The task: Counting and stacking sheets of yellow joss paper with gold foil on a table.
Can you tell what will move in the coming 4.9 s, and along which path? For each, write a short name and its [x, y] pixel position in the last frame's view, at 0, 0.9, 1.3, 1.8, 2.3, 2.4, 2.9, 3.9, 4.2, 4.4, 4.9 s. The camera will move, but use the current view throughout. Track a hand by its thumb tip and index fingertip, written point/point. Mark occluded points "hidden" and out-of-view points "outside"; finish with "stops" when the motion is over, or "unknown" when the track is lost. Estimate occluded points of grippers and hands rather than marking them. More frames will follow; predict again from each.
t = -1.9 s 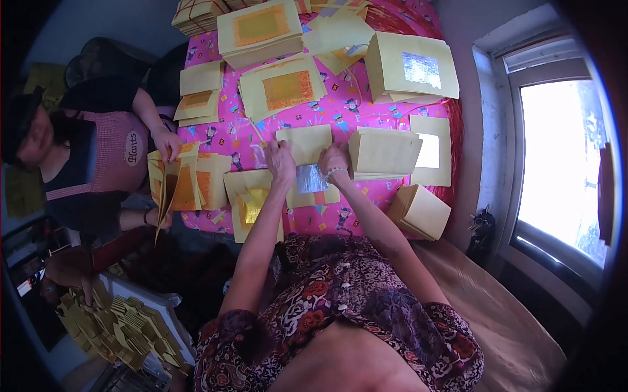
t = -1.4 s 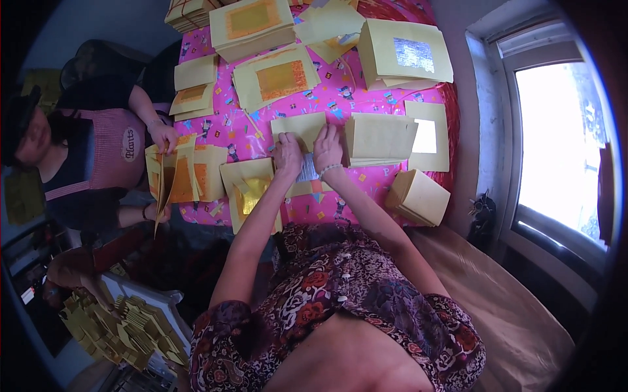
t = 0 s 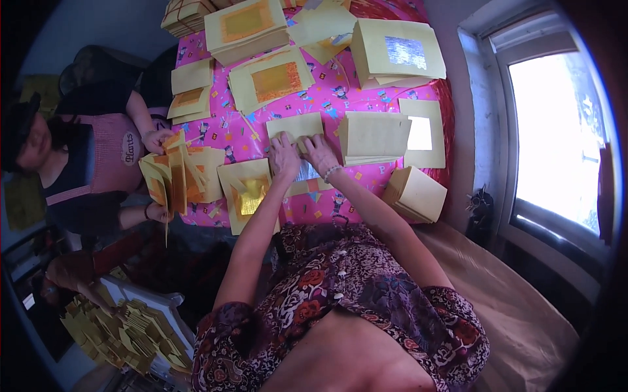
bunch of yellow joss paper with silver foil: [295, 131] [286, 131] [364, 134] [375, 135] [372, 138] [372, 137] [377, 132] stops
bunch of yellow joss paper with silver foil: [306, 173] [306, 173] [306, 173] [306, 173] [306, 173] [306, 173] [306, 173] [303, 156] stops
left hand: [294, 144]/[281, 133] [274, 146]/[271, 143] [335, 151]/[333, 141] [352, 146]/[347, 148] [350, 149]/[340, 146] [351, 148]/[339, 144] [348, 141]/[333, 133] [309, 189]/[301, 175] stops
right hand: [306, 152]/[306, 142] [300, 149]/[302, 137] [387, 137]/[401, 123] [394, 138]/[404, 129] [389, 141]/[402, 130] [390, 140]/[402, 128] [400, 133]/[411, 123] [324, 183]/[326, 179] stops

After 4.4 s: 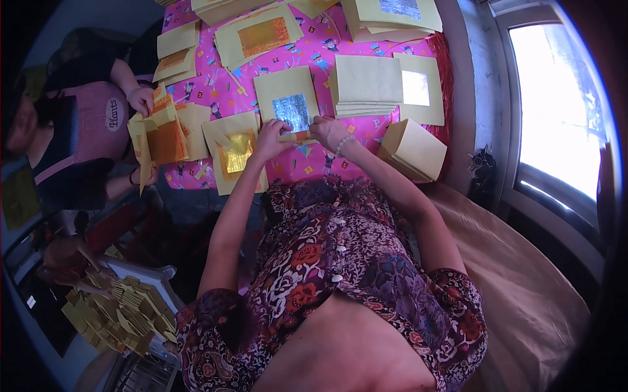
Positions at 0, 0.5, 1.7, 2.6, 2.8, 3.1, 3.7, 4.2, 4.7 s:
bunch of yellow joss paper with silver foil: [289, 106] [287, 106] [271, 86] [274, 76] [273, 75] [276, 75] stops
left hand: [296, 145]/[288, 130] [296, 145]/[288, 130] [266, 112]/[264, 105] [271, 105]/[258, 100] [271, 104]/[254, 96] [271, 104]/[252, 95] [268, 102]/[254, 92] [284, 107]/[279, 95] [283, 105]/[278, 96]
right hand: [311, 138]/[315, 135] [312, 136]/[315, 133] [311, 100]/[314, 95] [301, 94]/[316, 89] [301, 96]/[317, 88] [302, 95]/[319, 88] [304, 95]/[321, 89] [306, 92]/[323, 85] [298, 105]/[300, 100]

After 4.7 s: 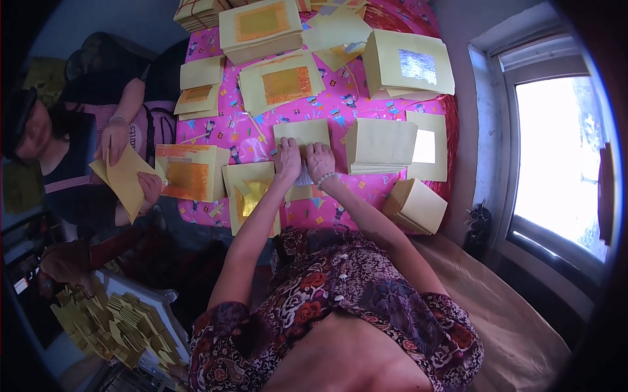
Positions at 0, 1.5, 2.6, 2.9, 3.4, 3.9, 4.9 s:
bunch of yellow joss paper with silver foil: [302, 138] [303, 138] [301, 138] [302, 137] [301, 139] [293, 132] [367, 139]
left hand: [295, 154]/[291, 144] [301, 157]/[291, 144] [292, 156]/[286, 141] [296, 168]/[296, 159] [286, 151]/[293, 155] [277, 149]/[280, 147] [345, 149]/[339, 151]
right hand: [310, 156]/[311, 151] [312, 155]/[319, 147] [311, 157]/[316, 147] [308, 155]/[313, 141] [307, 157]/[308, 150] [318, 148]/[321, 138] [390, 148]/[397, 136]

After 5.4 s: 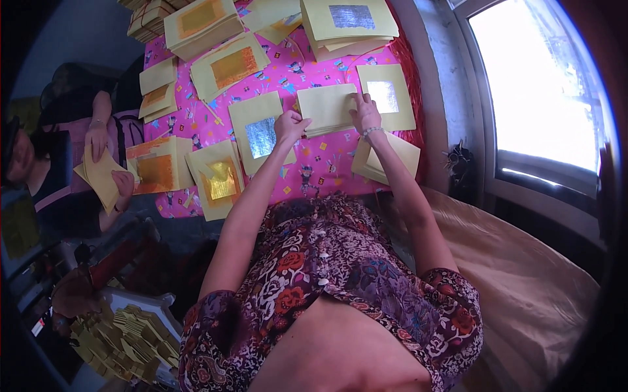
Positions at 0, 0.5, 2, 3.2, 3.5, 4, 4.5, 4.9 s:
bunch of yellow joss paper with silver foil: [328, 107] [326, 102] [321, 87] stops
bunch of yellow joss paper with silver foil: [260, 133] [260, 133] [258, 129] [254, 124] [252, 124] [247, 114] [251, 109] [251, 109]
left hand: [310, 121]/[301, 121] [309, 113]/[293, 108] [268, 169]/[263, 159] [255, 158]/[257, 151] [252, 151]/[253, 145] [242, 135]/[241, 130] [245, 128]/[240, 125] [247, 128]/[239, 128]
right hand: [354, 112]/[355, 93] [354, 102]/[355, 91] [288, 161]/[290, 154] [282, 147]/[285, 142] [285, 144]/[285, 136] [282, 121]/[287, 116] [280, 117]/[289, 115] [280, 117]/[292, 114]

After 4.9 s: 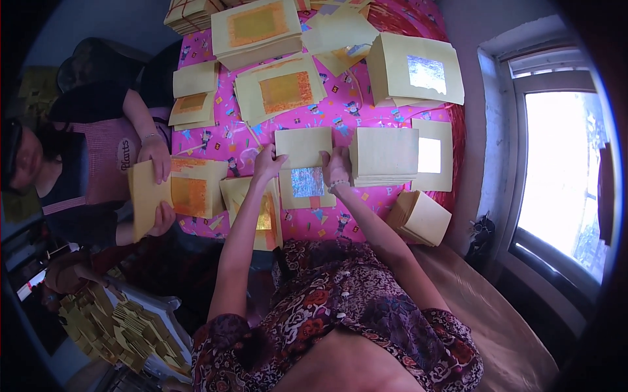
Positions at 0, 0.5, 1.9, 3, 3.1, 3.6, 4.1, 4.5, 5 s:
left hand: [286, 157]/[278, 154] [285, 155]/[272, 149] [295, 156]/[291, 150] [298, 162]/[297, 155] [299, 162]/[298, 155] [301, 165]/[297, 156] [301, 161]/[299, 153] [293, 167]/[289, 157] [288, 168]/[285, 158]
right hand: [324, 152]/[336, 151] [324, 152]/[337, 147] [319, 146]/[333, 141] [309, 164]/[312, 160] [310, 163]/[313, 159] [322, 159]/[324, 158] [315, 160]/[319, 153] stops

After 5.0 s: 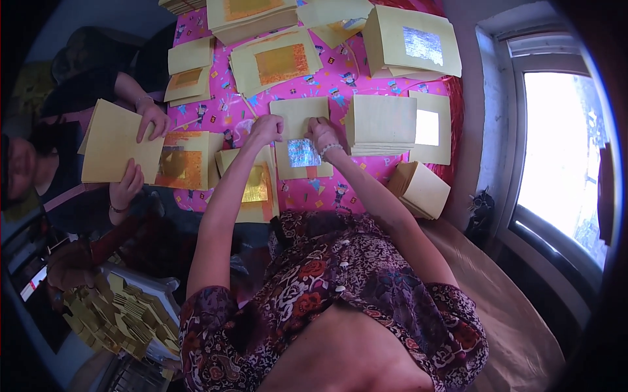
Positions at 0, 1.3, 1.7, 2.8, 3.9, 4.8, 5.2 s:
bunch of yellow joss paper with silver foil: [299, 118] [299, 115] [287, 115] [374, 119] [374, 131] [386, 132] [386, 132]
left hand: [280, 141]/[278, 132] [276, 122]/[257, 114] [262, 117]/[256, 107] [351, 122]/[341, 110] [331, 143]/[330, 135] [344, 148]/[347, 142] [352, 148]/[355, 139]
right hand: [309, 135]/[313, 128] [304, 131]/[306, 125] [297, 129]/[306, 114] [391, 123]/[402, 117] [367, 145]/[372, 127] [375, 147]/[379, 127] [379, 143]/[384, 123]

